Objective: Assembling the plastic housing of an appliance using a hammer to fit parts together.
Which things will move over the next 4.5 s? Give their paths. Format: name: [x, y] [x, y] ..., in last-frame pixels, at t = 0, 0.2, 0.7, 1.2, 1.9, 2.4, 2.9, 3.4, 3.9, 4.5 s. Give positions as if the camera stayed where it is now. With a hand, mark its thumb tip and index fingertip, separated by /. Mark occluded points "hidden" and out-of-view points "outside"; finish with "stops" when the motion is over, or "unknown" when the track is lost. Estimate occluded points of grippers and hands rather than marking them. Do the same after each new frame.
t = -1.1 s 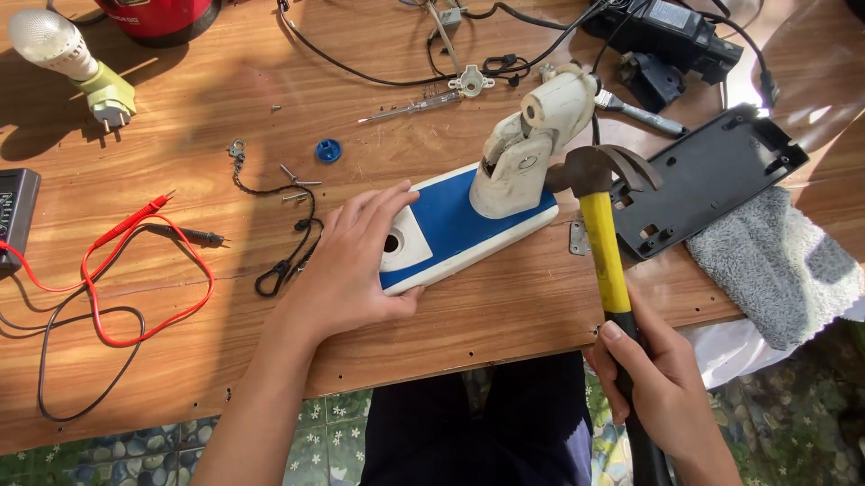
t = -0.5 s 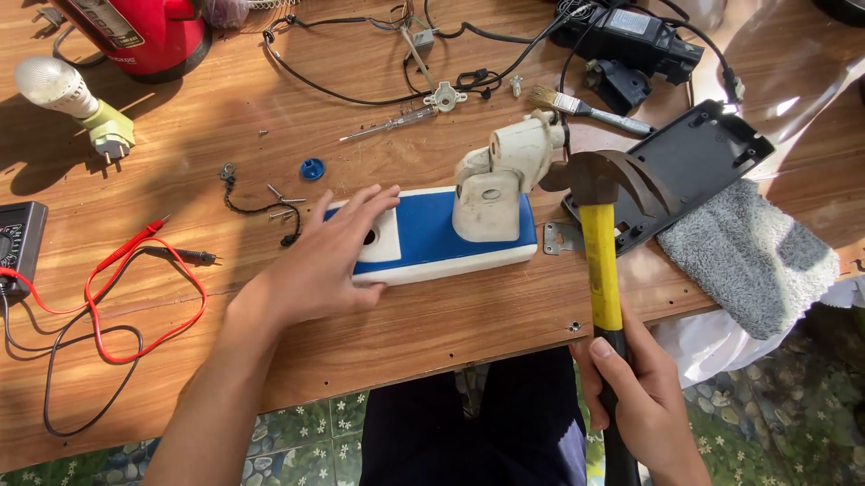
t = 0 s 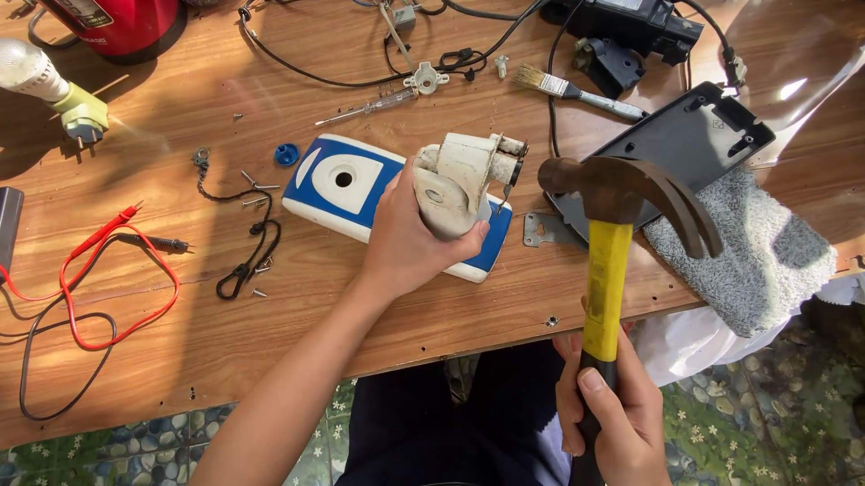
claw hammer with yellow and black handle: [604, 300] [558, 315] [586, 316] [559, 314] [674, 345] [586, 320] [652, 305] [858, 129] hidden hidden
blue and white plastic fan base with neck joint: [399, 203] [397, 197] [403, 197] [404, 195] [410, 256] [411, 251] [400, 257] [395, 254] [406, 253] [344, 341]
left hand: [487, 227]/[451, 168] [479, 229]/[448, 164] [470, 231]/[446, 180] [469, 240]/[432, 178] [365, 345]/[365, 247] [369, 349]/[372, 273] [414, 325]/[374, 273] [393, 319]/[349, 283] [399, 323]/[341, 276] [254, 417]/[271, 336]
right hand: [586, 370]/[573, 305] [564, 379]/[550, 316] [566, 374]/[553, 311] [555, 379]/[546, 309] [652, 418]/[641, 346] [568, 409]/[547, 331] [634, 352]/[618, 306] [831, 115]/[822, 139] unknown

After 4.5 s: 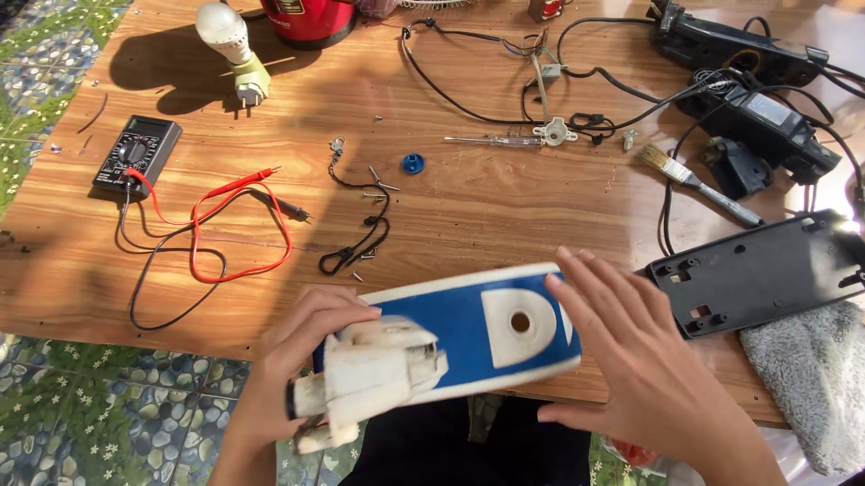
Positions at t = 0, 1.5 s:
blue and white plastic fan base with neck joint: [439, 344] [510, 229]
left hand: [361, 385]/[378, 319] [443, 444]/[438, 436]
right hand: [531, 424]/[546, 277] [509, 367]/[537, 323]

